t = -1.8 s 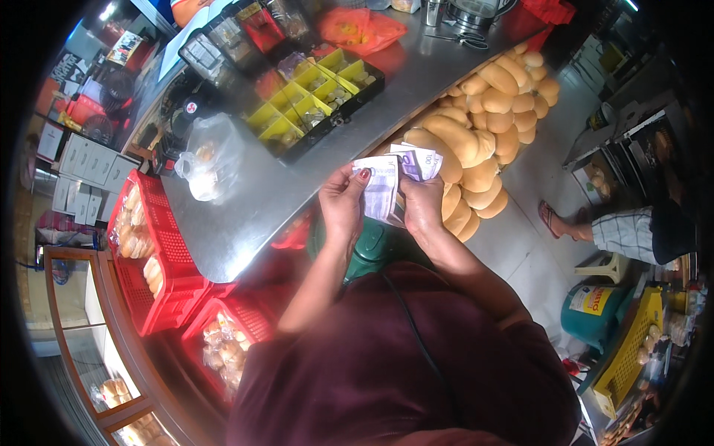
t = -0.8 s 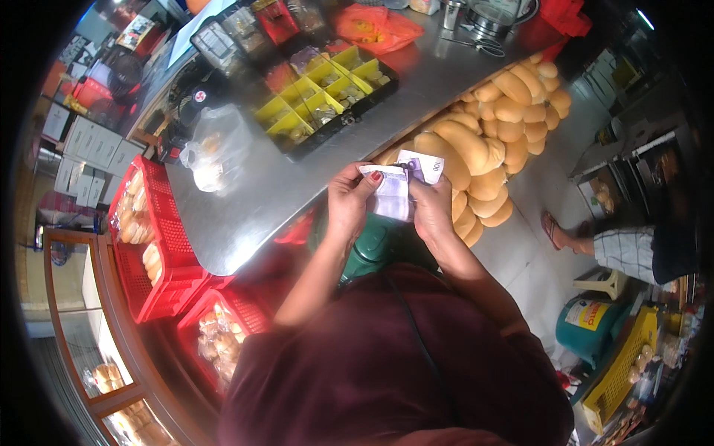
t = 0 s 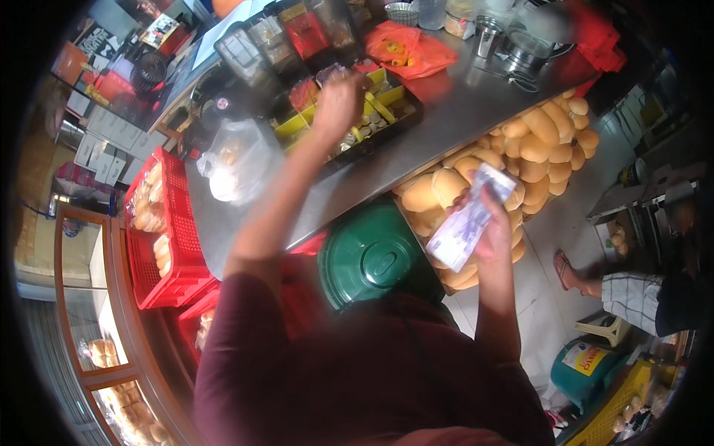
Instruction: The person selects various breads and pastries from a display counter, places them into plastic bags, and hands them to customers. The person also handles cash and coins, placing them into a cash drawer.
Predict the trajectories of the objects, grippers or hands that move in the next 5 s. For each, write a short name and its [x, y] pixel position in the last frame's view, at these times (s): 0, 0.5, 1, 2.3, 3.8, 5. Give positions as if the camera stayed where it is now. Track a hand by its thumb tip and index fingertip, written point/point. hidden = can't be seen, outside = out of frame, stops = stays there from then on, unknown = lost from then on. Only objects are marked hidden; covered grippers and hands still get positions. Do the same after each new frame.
purple 100-peso banknotes: [471, 217] [482, 225] [457, 211] [446, 234] [430, 228] [442, 222]
yellow 500-peso banknote: hidden hidden [422, 202] [385, 231] [383, 227] [407, 236]
left hand: [361, 92]/[367, 86] [360, 64]/[359, 62] [410, 231]/[406, 216] [364, 218]/[365, 208] [392, 222]/[394, 208] [401, 222]/[398, 201]
right hand: [485, 190]/[470, 173] [488, 200]/[482, 191] [436, 200]/[446, 179] [429, 218]/[442, 201] [406, 232]/[413, 211] [422, 219]/[430, 206]

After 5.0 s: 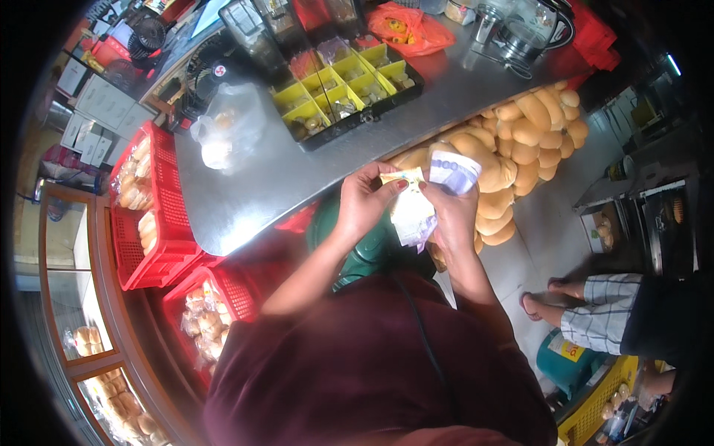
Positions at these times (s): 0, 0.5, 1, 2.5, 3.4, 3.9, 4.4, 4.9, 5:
purple 100-peso banknotes: [444, 187] [415, 233] [436, 233] [445, 209] [432, 211] [444, 208] [445, 196] [463, 207] [465, 210]
red 50-peso banknote: hidden hidden hidden [329, 105] [399, 225] [415, 223] [412, 203] [431, 208] [433, 210]
left hand: [402, 187]/[399, 167] [332, 54]/[330, 53] [344, 50]/[344, 41] [308, 99]/[308, 105] [400, 191]/[394, 193] [310, 105]/[313, 98] [339, 112]/[348, 108] [331, 109]/[347, 108] [330, 108]/[347, 106]
right hand: [424, 184]/[432, 171] [414, 235]/[405, 213] [433, 229]/[425, 215] [430, 208]/[435, 191] [412, 215]/[417, 196] [427, 207]/[430, 195] [430, 195]/[434, 182] [448, 205]/[454, 192] [451, 207]/[456, 194]

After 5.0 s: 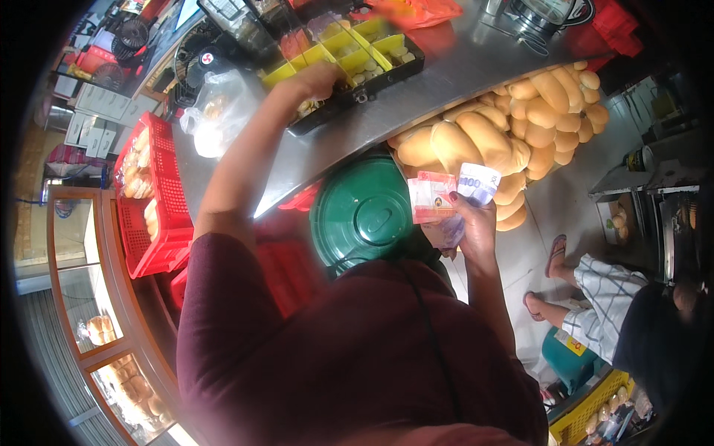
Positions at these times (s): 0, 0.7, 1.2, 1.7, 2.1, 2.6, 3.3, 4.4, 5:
purple 100-peso banknotes: [469, 198] [464, 205] [444, 201] [449, 205] [449, 205] [451, 205] [466, 195] [501, 356] outside
red 50-peso banknote: [433, 197] [429, 205] [413, 204] [415, 207] [416, 206] [417, 206] [434, 195] [483, 336] outside
handful of silver coins: hidden [299, 91] [305, 165] [315, 179] [323, 182] [325, 178] [313, 64] hidden hidden
left hand: [324, 87]/[343, 83] [299, 94]/[304, 88] [277, 163]/[309, 141] [309, 191]/[320, 149] [310, 174]/[328, 154] [320, 175]/[329, 160] [312, 64]/[312, 62] [381, 307]/[381, 304] [496, 398]/[495, 401]
right hand: [452, 195]/[459, 181] [445, 205]/[454, 186] [426, 201]/[433, 180] [431, 203]/[435, 184] [432, 203]/[438, 183] [434, 203]/[439, 184] [452, 193]/[456, 179] [495, 347]/[503, 341] outside

